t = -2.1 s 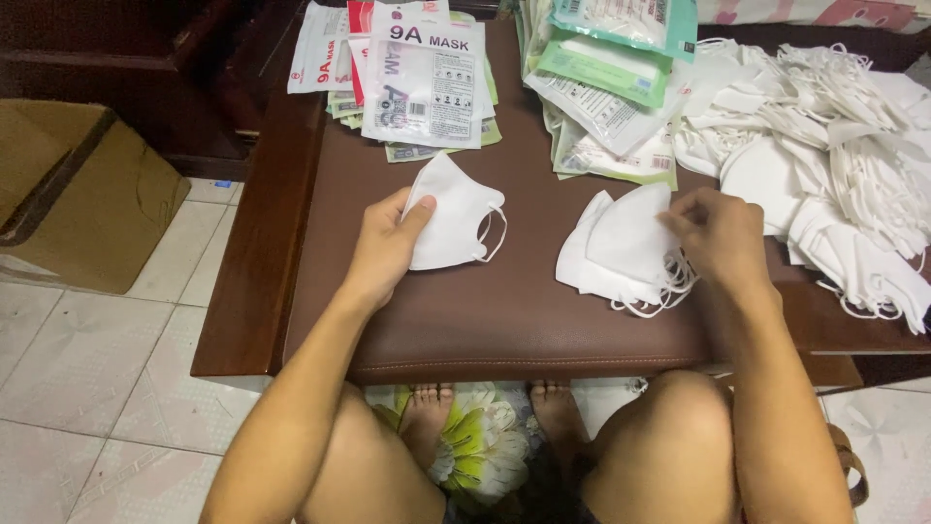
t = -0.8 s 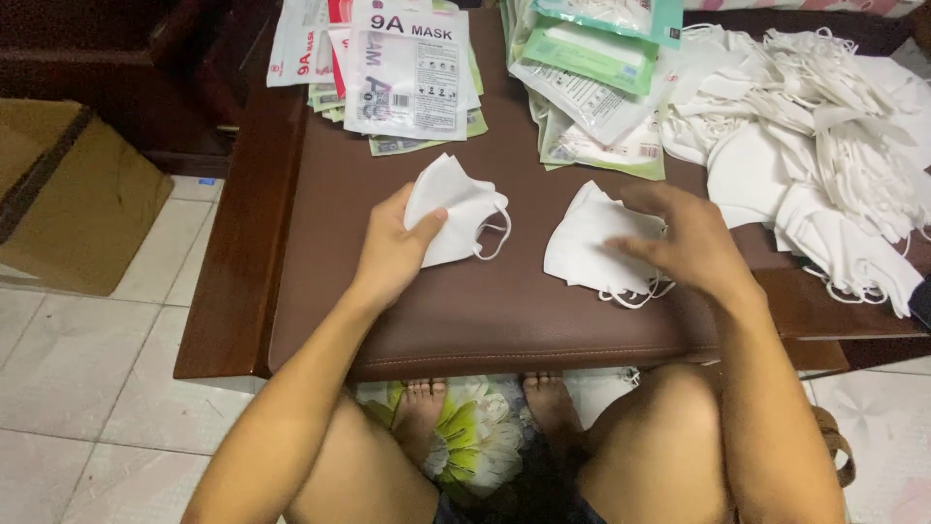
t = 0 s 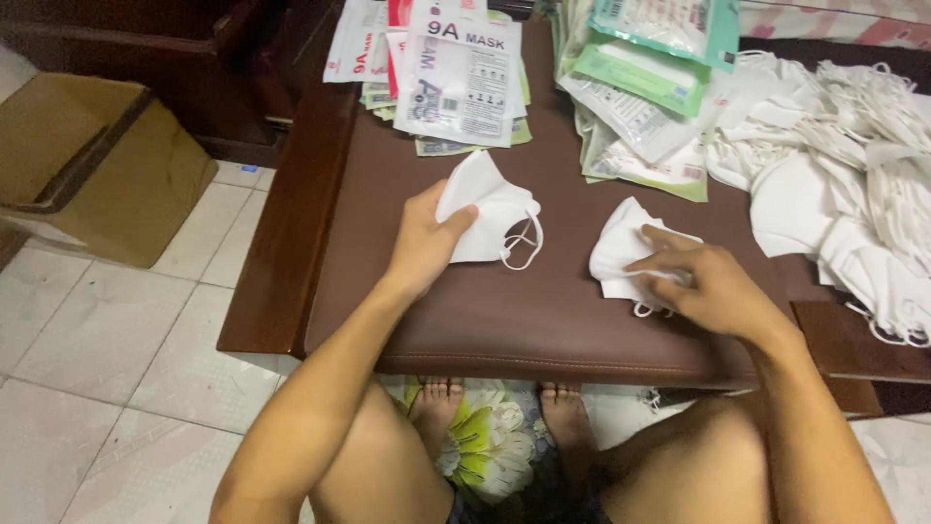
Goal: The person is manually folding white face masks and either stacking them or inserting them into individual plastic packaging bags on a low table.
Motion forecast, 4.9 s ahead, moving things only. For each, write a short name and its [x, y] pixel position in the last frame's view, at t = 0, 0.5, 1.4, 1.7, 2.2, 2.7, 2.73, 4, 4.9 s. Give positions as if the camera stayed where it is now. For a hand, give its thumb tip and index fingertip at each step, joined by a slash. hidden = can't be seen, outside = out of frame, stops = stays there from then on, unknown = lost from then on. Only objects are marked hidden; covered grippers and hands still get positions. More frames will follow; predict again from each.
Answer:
stack of folded white face masks: [483, 210] [492, 204] [515, 234] [503, 229] [484, 222] [489, 224] [488, 224] [503, 229] [496, 217]
white face mask: [633, 250] [526, 259] [519, 237] hidden hidden hidden hidden hidden hidden
white face mask: hidden hidden [667, 257] [667, 257] [667, 257] [654, 248] [652, 247] [613, 267] [544, 273]
left hand: [468, 216]/[473, 188] [501, 226]/[506, 207] [505, 206]/[511, 214] [496, 209]/[500, 220] [470, 209]/[479, 203] [475, 213]/[483, 213] [475, 213]/[484, 213] [488, 221]/[496, 211] [498, 214]/[511, 224]
right hand: [661, 290]/[634, 267] [559, 249]/[571, 232] [514, 277]/[521, 286] [546, 282]/[551, 261] [675, 307]/[668, 273] [659, 281]/[677, 227] [657, 281]/[678, 231] [644, 233]/[643, 195] [559, 258]/[564, 256]

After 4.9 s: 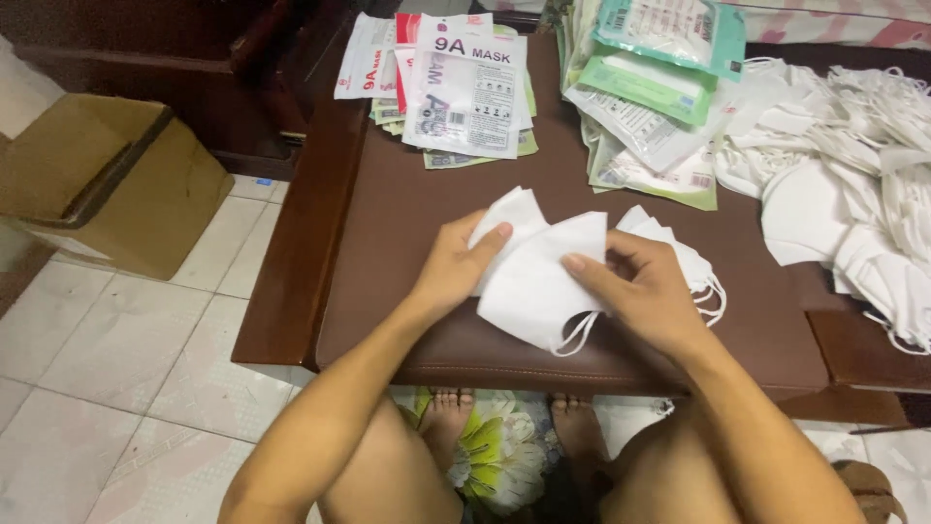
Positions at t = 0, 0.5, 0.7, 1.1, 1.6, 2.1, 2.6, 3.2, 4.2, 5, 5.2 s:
stack of folded white face masks: [505, 227] [544, 277] [548, 276] [547, 282] [543, 258] [535, 271] [533, 271] [493, 236] [539, 284] [536, 271] [528, 260]
white face mask: [541, 281] [561, 276] hidden hidden hidden hidden hidden hidden hidden hidden hidden
white face mask: [666, 250] [666, 250] [666, 250] [666, 250] [666, 250] [666, 250] [666, 250] [656, 258] [573, 282] [563, 271] hidden
left hand: [506, 224]/[520, 233] [547, 270]/[552, 258] [536, 264]/[548, 250] [533, 269]/[548, 257] [523, 257]/[540, 240] [540, 272]/[554, 273] [521, 259]/[521, 256] [485, 235]/[481, 217] [536, 249]/[544, 253] [542, 274]/[542, 257] [518, 256]/[517, 253]
right hand: [567, 266]/[572, 264] [554, 263]/[573, 253] [581, 242]/[596, 219] [617, 223]/[617, 220] [621, 256]/[633, 190] [545, 299]/[547, 222] [602, 257]/[606, 247] [666, 308]/[649, 274] [571, 258]/[562, 244] [553, 288]/[570, 273] [596, 283]/[611, 241]

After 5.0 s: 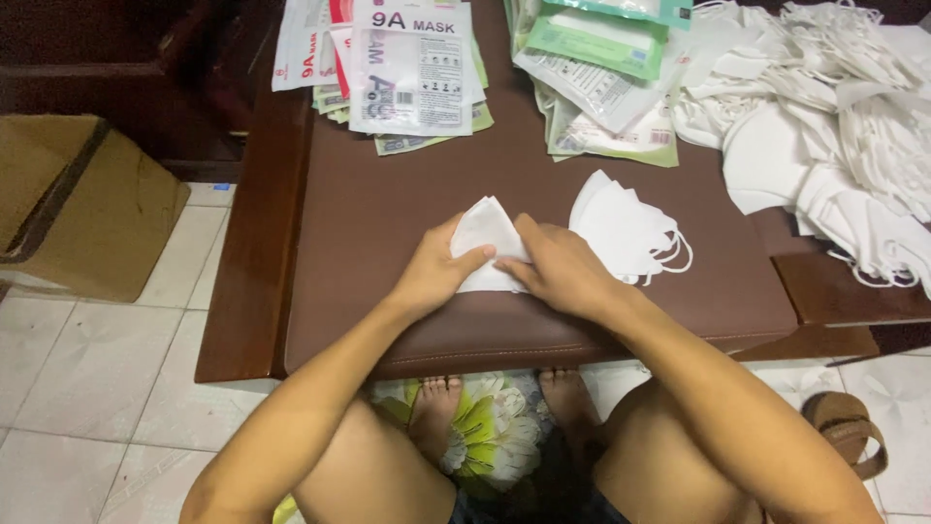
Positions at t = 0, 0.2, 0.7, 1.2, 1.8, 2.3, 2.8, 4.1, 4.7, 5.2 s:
stack of folded white face masks: [487, 247] [475, 237] [431, 217] [434, 258] [461, 221] [469, 240] [475, 245] [456, 239] [456, 234] [482, 260]
white face mask: [623, 229] [623, 229] [604, 231] [452, 204] [478, 233] hidden hidden hidden hidden hidden
white face mask: hidden hidden hidden [624, 228] [624, 228] [624, 228] [624, 228] [600, 215] [492, 284] [483, 266]
left hand: [493, 250]/[492, 233] [465, 234]/[464, 231] [427, 211]/[426, 210] [446, 221]/[446, 199] [429, 193]/[460, 199] [455, 213]/[462, 229] [470, 226]/[470, 226] [441, 228]/[444, 216] [460, 233]/[467, 227] [447, 213]/[480, 234]
right hand: [506, 263]/[523, 246] [546, 253]/[558, 209] [626, 254]/[624, 241] [488, 233]/[483, 230] [465, 265]/[459, 259] [517, 237]/[515, 205] [527, 230]/[534, 226] [632, 206]/[642, 205] [529, 237]/[532, 234] [496, 231]/[513, 235]

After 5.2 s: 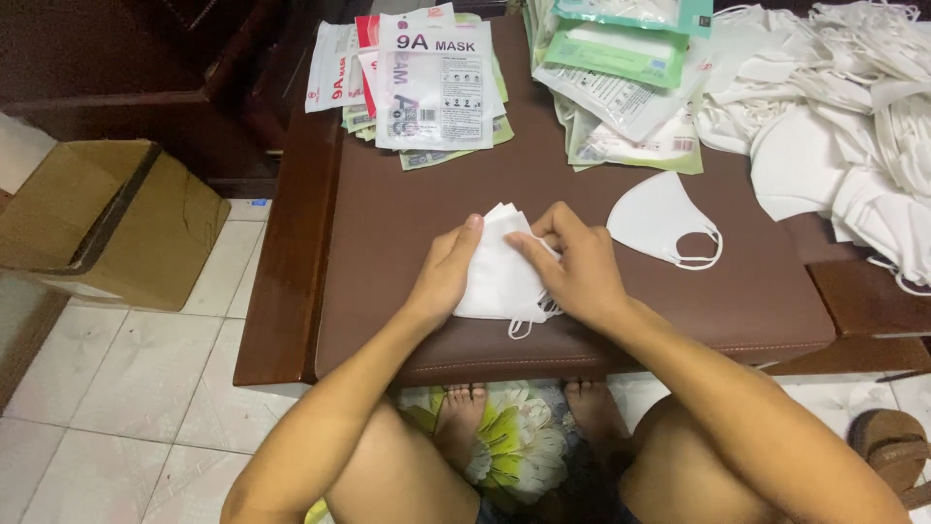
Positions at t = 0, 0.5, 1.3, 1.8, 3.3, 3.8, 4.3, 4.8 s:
stack of folded white face masks: [503, 266] [486, 251] [483, 250] [484, 263] [466, 239] [502, 261] [500, 254] [498, 239]
white face mask: [659, 218] [635, 209] [588, 220] [486, 263] hidden hidden hidden hidden
white face mask: hidden hidden hidden hidden [488, 279] [504, 263] hidden hidden
left hand: [468, 222]/[502, 241] [477, 238]/[477, 223] [471, 241]/[472, 221] [490, 246]/[482, 233] [473, 228]/[474, 216] [504, 265]/[497, 218] [502, 269]/[488, 231] [494, 255]/[474, 231]
right hand: [516, 237]/[533, 241] [617, 198]/[646, 183] [618, 236]/[648, 212] [500, 264]/[515, 248] [485, 265]/[498, 247] [500, 242]/[523, 225] [505, 252]/[525, 235] [612, 199]/[613, 178]

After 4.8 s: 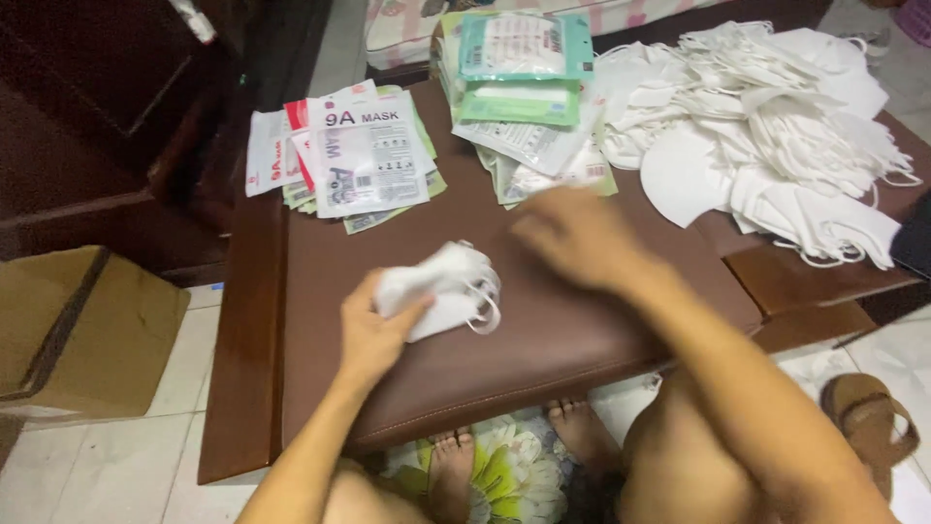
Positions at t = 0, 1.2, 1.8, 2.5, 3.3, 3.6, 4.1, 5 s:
stack of folded white face masks: [439, 290] [401, 278] [430, 278] [425, 284] [442, 289] [450, 279] [460, 330] [481, 288]
white face mask: hidden [448, 304] [432, 281] hidden hidden hidden hidden hidden
left hand: [438, 305]/[416, 285] [418, 283]/[409, 265] [435, 287]/[421, 262] [439, 303]/[419, 252] [434, 290]/[431, 261] [425, 289]/[424, 269] [439, 312]/[427, 275] [427, 301]/[429, 282]
right hand: [534, 238]/[533, 219] [478, 280]/[471, 267] [456, 279]/[453, 242] [449, 311]/[422, 244] [444, 297]/[449, 265] [436, 272]/[451, 250] [444, 292]/[470, 287] [486, 236]/[508, 252]

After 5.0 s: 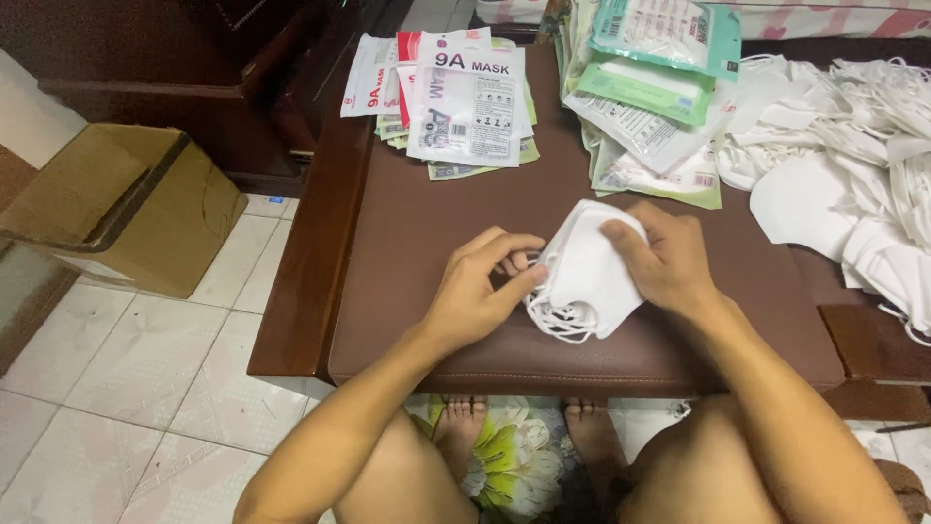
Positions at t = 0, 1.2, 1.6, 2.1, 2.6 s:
stack of folded white face masks: [589, 272] [574, 289] [543, 306] [533, 248] [564, 292]
left hand: [534, 270]/[541, 251] [526, 276]/[526, 215] [554, 307]/[549, 273] [529, 249]/[509, 231] [549, 309]/[545, 290]
right hand: [608, 220]/[620, 242] [560, 265]/[591, 260] [545, 272]/[574, 267] [577, 219]/[567, 216] [559, 286]/[565, 282]

